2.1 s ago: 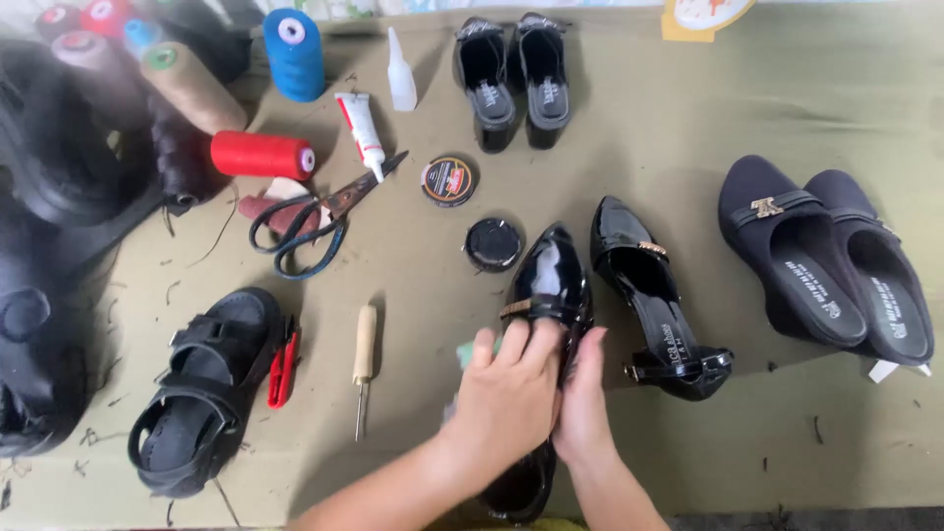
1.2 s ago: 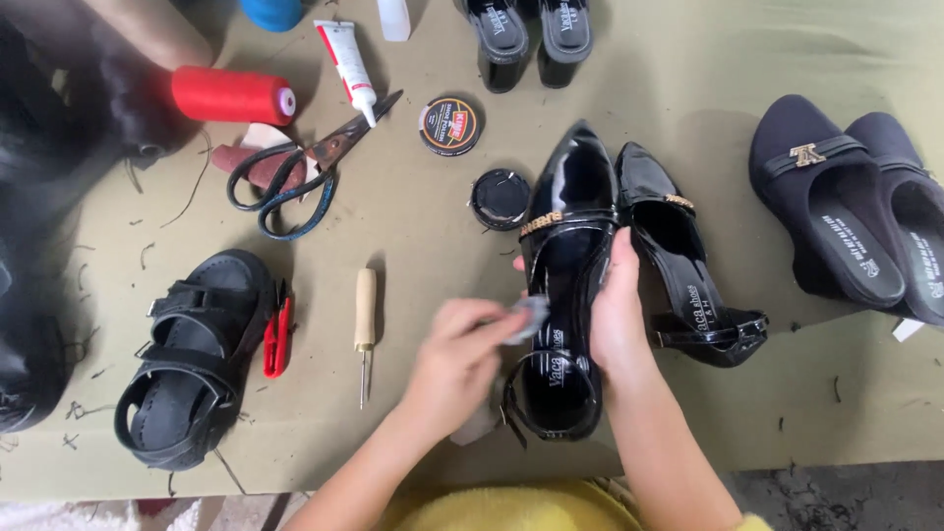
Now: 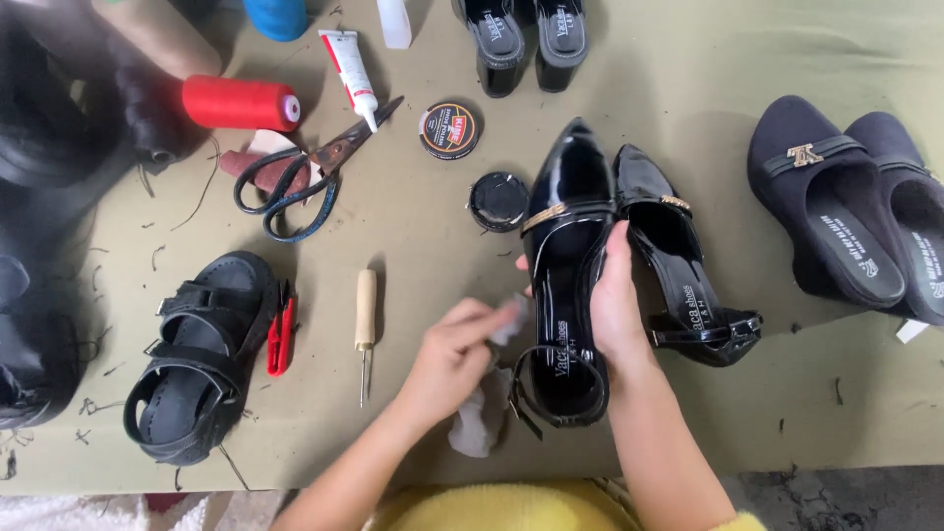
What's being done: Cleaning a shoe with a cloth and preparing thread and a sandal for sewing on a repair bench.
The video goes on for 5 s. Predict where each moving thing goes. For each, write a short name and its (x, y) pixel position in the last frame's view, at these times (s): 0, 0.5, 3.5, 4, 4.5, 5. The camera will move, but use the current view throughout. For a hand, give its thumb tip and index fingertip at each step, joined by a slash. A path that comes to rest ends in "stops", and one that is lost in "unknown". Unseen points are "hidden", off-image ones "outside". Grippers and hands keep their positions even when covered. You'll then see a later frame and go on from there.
black patent ankle-strap shoe: (566, 274) (603, 259) outside outside outside outside
grey and green cloth: (482, 395) (521, 383) hidden hidden (563, 343) (517, 428)
left hand: (485, 343)/(521, 308) (505, 380)/(510, 342) unknown
right hand: (625, 217)/(536, 245) (679, 239)/(592, 204) (622, 47)/(665, 9) (616, 24)/outside (613, 58)/outside (582, 74)/(616, 8)

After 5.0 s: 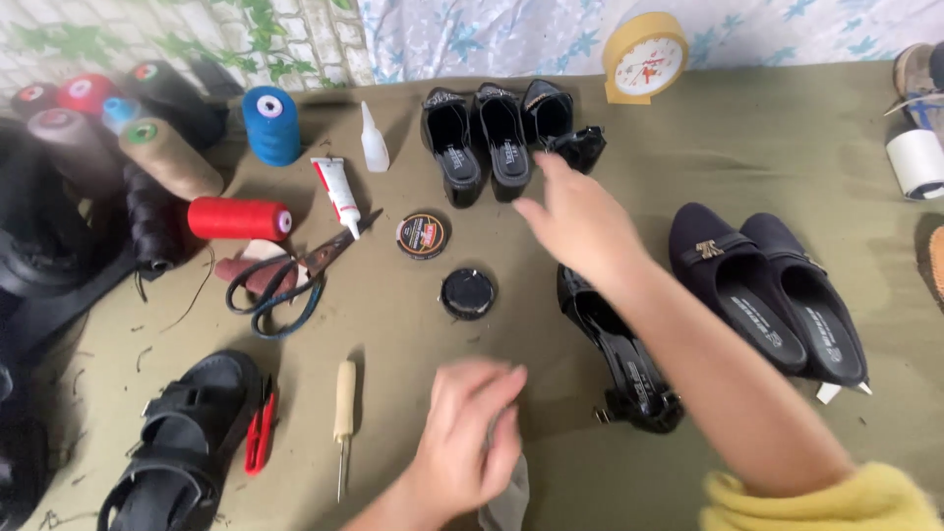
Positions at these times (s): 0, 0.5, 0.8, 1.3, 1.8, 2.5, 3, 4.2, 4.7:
grey and green cloth: (506, 499) (506, 499) (506, 499) (506, 499) (506, 499) (506, 499) (506, 499) (506, 499) (523, 463)
left hand: (505, 411)/(516, 377) (450, 332)/(446, 313) (438, 356)/(461, 323) (458, 376)/(462, 332) (436, 375)/(443, 344) (454, 390)/(449, 358) (427, 378)/(445, 352) outside (555, 476)/(523, 412)
right hand: (522, 201)/(543, 155) (395, 229)/(410, 173) (381, 249)/(389, 194) (394, 251)/(386, 203) (394, 254)/(374, 212) (380, 271)/(382, 235) (391, 271)/(382, 236) (472, 328)/(455, 299) (699, 292)/(703, 271)

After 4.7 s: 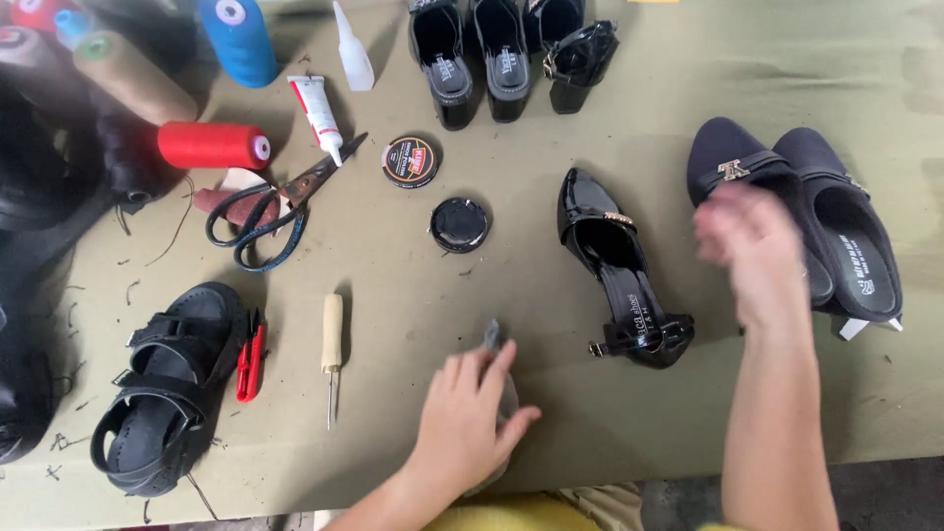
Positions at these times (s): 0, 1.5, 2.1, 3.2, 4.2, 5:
black patent ankle-strap shoe: (619, 268) (539, 316) (539, 315) (538, 315) (523, 312) (526, 387)
grey and green cloth: (501, 395) (413, 390) (441, 278) (435, 279) (436, 310) (413, 397)
left hand: (538, 409)/(507, 346) (417, 321)/(428, 304) (441, 235)/(445, 207) (440, 216)/(441, 212) (441, 241)/(443, 236) (432, 338)/(434, 315)
right hand: (709, 216)/(716, 191) (534, 287)/(543, 239) (534, 283)/(546, 240) (534, 283)/(546, 241) (521, 285)/(505, 264) (523, 397)/(520, 382)

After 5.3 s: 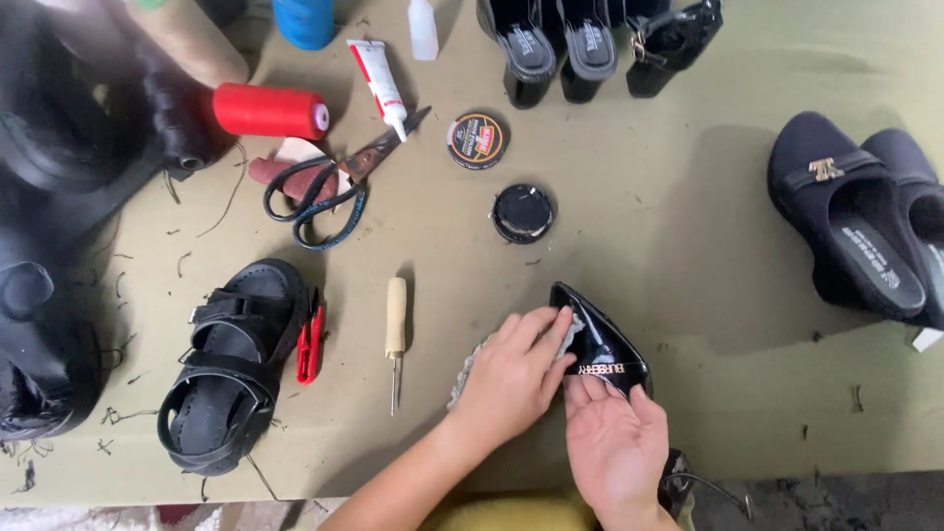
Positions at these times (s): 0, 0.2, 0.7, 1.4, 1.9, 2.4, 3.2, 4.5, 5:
black patent ankle-strap shoe: (617, 386) (618, 391) (621, 393) (628, 398) (621, 396) (623, 396) (608, 375) (644, 387) (644, 386)
grey and green cloth: (475, 369) (482, 381) (544, 391) (595, 324) (551, 385) (495, 388) (519, 387) (547, 332) (573, 320)
left hand: (569, 354)/(566, 311) (569, 378)/(590, 352) (559, 324)/(583, 298) (587, 365)/(607, 340) (556, 325)/(582, 304) (610, 374)/(594, 387) (651, 419)/(639, 425) (543, 377)/(569, 330) (561, 383)/(587, 328)
right hand: (637, 385)/(594, 347) (646, 390)/(587, 345) (654, 394)/(593, 355) (656, 398)/(598, 366) (657, 402)/(592, 370) (653, 404)/(597, 359) (574, 427)/(578, 408) (630, 369)/(610, 349) (641, 354)/(598, 344)

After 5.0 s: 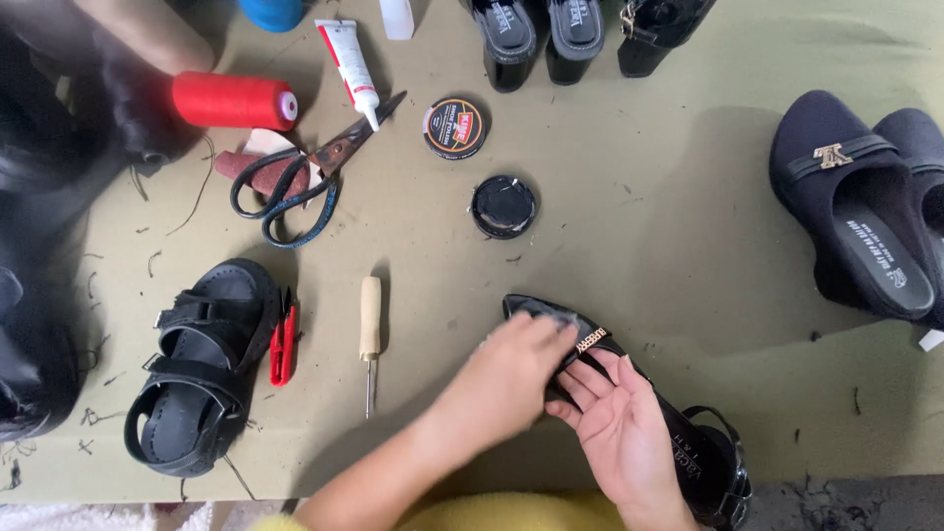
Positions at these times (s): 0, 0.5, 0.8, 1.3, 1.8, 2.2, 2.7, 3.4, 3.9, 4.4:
grey and green cloth: (555, 320) (537, 344) (512, 395) (560, 367) (516, 383) (536, 353) (526, 378) (518, 322) (534, 335) (551, 312)
left hand: (541, 386)/(568, 329) (509, 393)/(548, 341) (515, 323)/(526, 280) (553, 389)/(575, 362) (488, 362)/(503, 328) (533, 389)/(550, 347) (507, 361)/(523, 322) (500, 364)/(516, 309) (526, 362)/(540, 323) (541, 339)/(561, 307)

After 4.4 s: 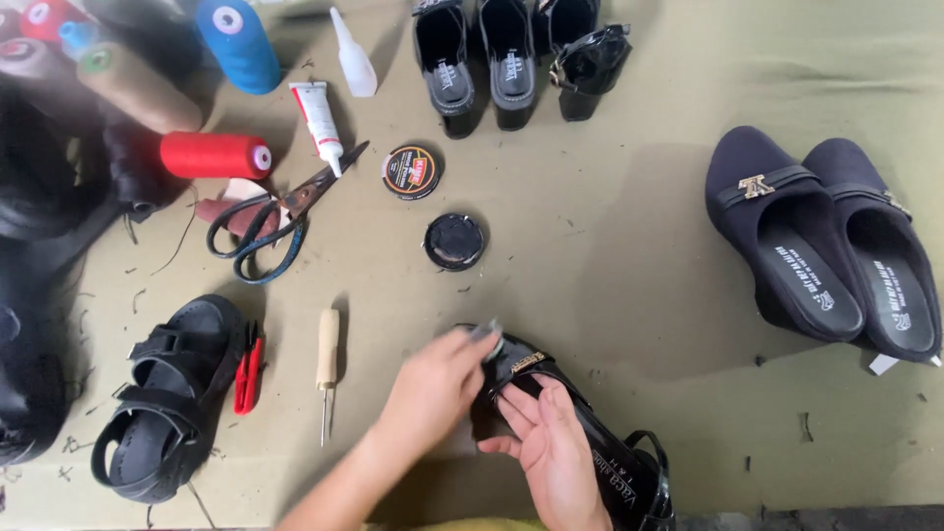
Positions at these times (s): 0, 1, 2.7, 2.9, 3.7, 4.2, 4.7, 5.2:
black patent ankle-strap shoe: (575, 416) (562, 419) (576, 366) (580, 374) (599, 401) (545, 389) stops
grey and green cloth: (485, 339) (467, 399) (446, 426) (446, 428) (383, 407) (400, 357) (494, 415) (443, 371)
left hand: (476, 365)/(495, 334) (466, 410)/(462, 355) (428, 390)/(451, 369) (432, 396)/(455, 370) (359, 378)/(365, 370) (428, 363)/(429, 321) (455, 408)/(478, 381) (484, 399)/(496, 347)
right hand: (548, 394)/(530, 377) (541, 392)/(521, 373) (620, 516)/(613, 497) (646, 508)/(670, 454) (683, 440)/(690, 379) (623, 404)/(618, 364) stops

